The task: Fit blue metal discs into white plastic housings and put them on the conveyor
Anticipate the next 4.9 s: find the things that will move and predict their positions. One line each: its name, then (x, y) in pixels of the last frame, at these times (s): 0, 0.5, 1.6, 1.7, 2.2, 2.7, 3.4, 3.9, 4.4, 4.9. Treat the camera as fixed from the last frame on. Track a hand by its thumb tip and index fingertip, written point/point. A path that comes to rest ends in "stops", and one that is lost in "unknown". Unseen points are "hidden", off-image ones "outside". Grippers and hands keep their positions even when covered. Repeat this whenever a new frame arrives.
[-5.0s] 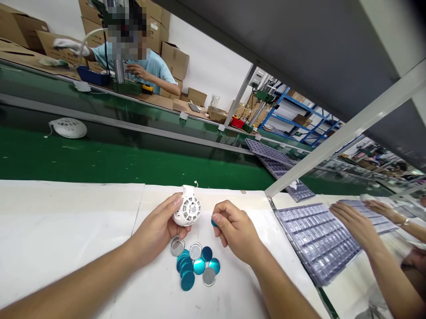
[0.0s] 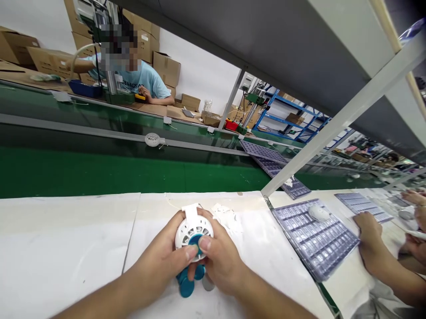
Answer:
white plastic housing: (194, 237) (176, 211) (145, 143) stops
white plastic housing: (319, 214) (319, 214) (177, 204) (169, 201) (179, 211) (192, 223) (192, 225) (197, 243) (202, 250) (173, 202)
blue metal disc: (196, 245) (173, 209) hidden hidden hidden hidden hidden hidden hidden hidden
blue metal disc: hidden hidden hidden hidden (192, 235) (198, 233) (199, 230) (198, 250) (205, 263) (173, 191)
left hand: (201, 242)/(200, 216) (177, 204)/(182, 201) (163, 194)/(182, 201) (158, 191)/(173, 196) (171, 197)/(183, 204) (187, 215)/(194, 204) (192, 218)/(194, 205) (201, 248)/(199, 215) (220, 273)/(217, 240) (171, 197)/(181, 197)
right hand: (199, 237)/(187, 214) (226, 204)/(229, 186) (186, 238)/(188, 218) (179, 260)/(181, 249) (198, 232)/(193, 241) (203, 236)/(200, 229) (201, 232)/(203, 228) (203, 248)/(191, 226) (213, 259)/(194, 235) (214, 210)/(207, 215)

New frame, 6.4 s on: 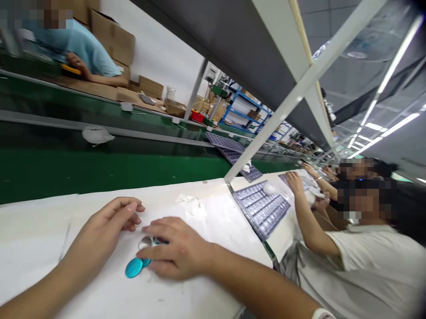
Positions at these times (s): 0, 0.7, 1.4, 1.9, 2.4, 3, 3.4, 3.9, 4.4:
white plastic housing: (270, 189) (276, 184) (138, 231) (140, 246) (131, 268) (137, 300) (134, 276) hidden hidden
blue metal disc: hidden hidden (178, 268) (187, 260) (165, 246) (164, 270) (154, 258) hidden hidden
bunch of blue metal discs: (142, 257) (182, 258) (136, 296) (136, 296) (136, 296) (136, 296) (136, 296) (136, 296) (166, 268)
left hand: (138, 202)/(142, 207) (179, 264)/(186, 266) (136, 205)/(158, 201) (146, 214)/(165, 209) (156, 226)/(171, 226) (166, 274)/(171, 236) (160, 243)/(164, 220) (116, 192)/(126, 198) (166, 303)/(187, 265)
right hand: (151, 262)/(144, 254) (272, 182)/(277, 182) (177, 247)/(178, 231) (186, 259)/(192, 259) (170, 246)/(171, 247) (161, 271)/(151, 239) (177, 237)/(159, 218) (197, 206)/(198, 223) (217, 198)/(215, 214)

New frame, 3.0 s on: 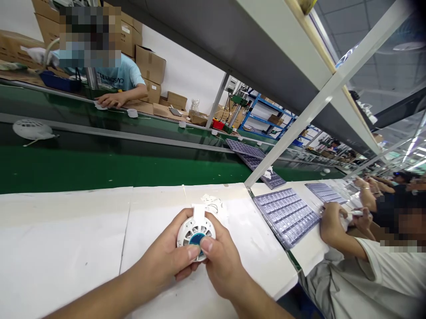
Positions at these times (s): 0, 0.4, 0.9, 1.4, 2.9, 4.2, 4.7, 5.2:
white plastic housing: (196, 237) (187, 232) (74, 133) stops
white plastic housing: hidden hidden hidden hidden (174, 205) (184, 216) (187, 231) (167, 185)
blue metal disc: (198, 244) (189, 235) hidden hidden hidden hidden hidden hidden
blue metal disc: hidden hidden (195, 238) hidden (201, 241) (193, 221) (192, 241) hidden
bunch of blue metal discs: (187, 248) (187, 248) (187, 248) (198, 245) (184, 243) stops
left hand: (202, 243)/(201, 221) (196, 222)/(194, 209) (158, 185)/(163, 190) (194, 279)/(211, 252) (169, 188)/(180, 206) (196, 224)/(194, 203) (198, 225)/(200, 213) (164, 189)/(174, 193)
right hand: (199, 239)/(187, 221) (207, 219)/(191, 207) (219, 203)/(220, 218) (237, 198)/(235, 212) (202, 245)/(201, 242) (190, 220)/(200, 207) (195, 235)/(189, 222) (243, 204)/(237, 206)

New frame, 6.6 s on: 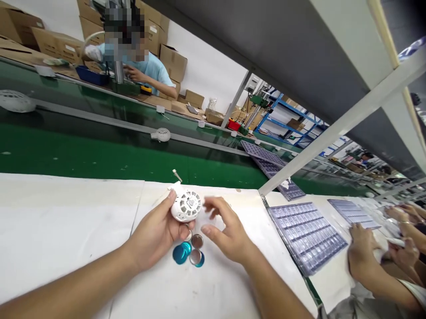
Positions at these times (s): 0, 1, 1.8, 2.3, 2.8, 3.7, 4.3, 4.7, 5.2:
white plastic housing: (186, 205) (193, 212) (200, 222) (202, 225) (198, 222) (171, 136) stops
white plastic housing: hidden hidden hidden hidden hidden (294, 202) (179, 198) (184, 202) (193, 213)
blue metal disc: hidden (200, 228) (202, 234) (203, 238) (199, 227) hidden hidden hidden hidden
blue metal disc: hidden hidden hidden hidden hidden (197, 239) (197, 240) (203, 217) (199, 222)
left hand: (178, 191)/(193, 202) (191, 204)/(197, 209) (208, 231)/(206, 217) (211, 239)/(207, 222) (211, 233)/(203, 216) (182, 188)/(189, 194) (177, 185)/(183, 195) (182, 191)/(188, 200) (197, 205)/(196, 220)
right hand: (198, 230)/(199, 202) (204, 233)/(199, 225) (205, 231)/(199, 208) (211, 234)/(195, 215) (211, 216)/(194, 209) (288, 196)/(302, 195) (206, 247)/(197, 246) (205, 220)/(202, 225) (204, 226)/(201, 220)

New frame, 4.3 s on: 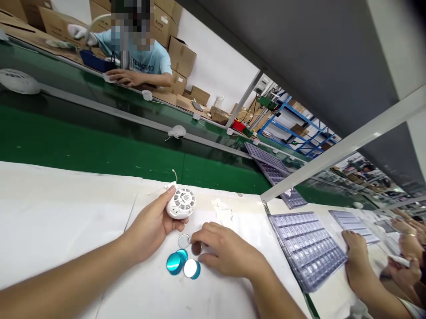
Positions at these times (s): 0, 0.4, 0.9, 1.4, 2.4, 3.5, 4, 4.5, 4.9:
white plastic housing: (181, 203) (188, 208) (198, 223) (203, 227) (198, 226) (177, 176) (163, 144) stops
blue metal disc: (196, 248) (205, 225) (202, 233) (204, 235) (196, 222) hidden (161, 139) stops
bunch of blue metal discs: (183, 261) (183, 261) (183, 261) (183, 261) (183, 261) (173, 267) (181, 270) (195, 271) (196, 263)
left hand: (179, 188)/(185, 199) (184, 194)/(190, 204) (200, 212)/(197, 228) (210, 239)/(203, 222) (200, 216)/(202, 221) (171, 182)/(179, 187) (186, 197)/(190, 203) (188, 301)/(208, 263) (183, 265)/(188, 266)
right hand: (205, 257)/(196, 255) (206, 227)/(202, 232) (206, 236)/(203, 229) (206, 238)/(208, 210) (218, 225)/(195, 211) (157, 280)/(160, 265) (172, 269)/(178, 269) (211, 221)/(219, 234) (201, 248)/(205, 251)

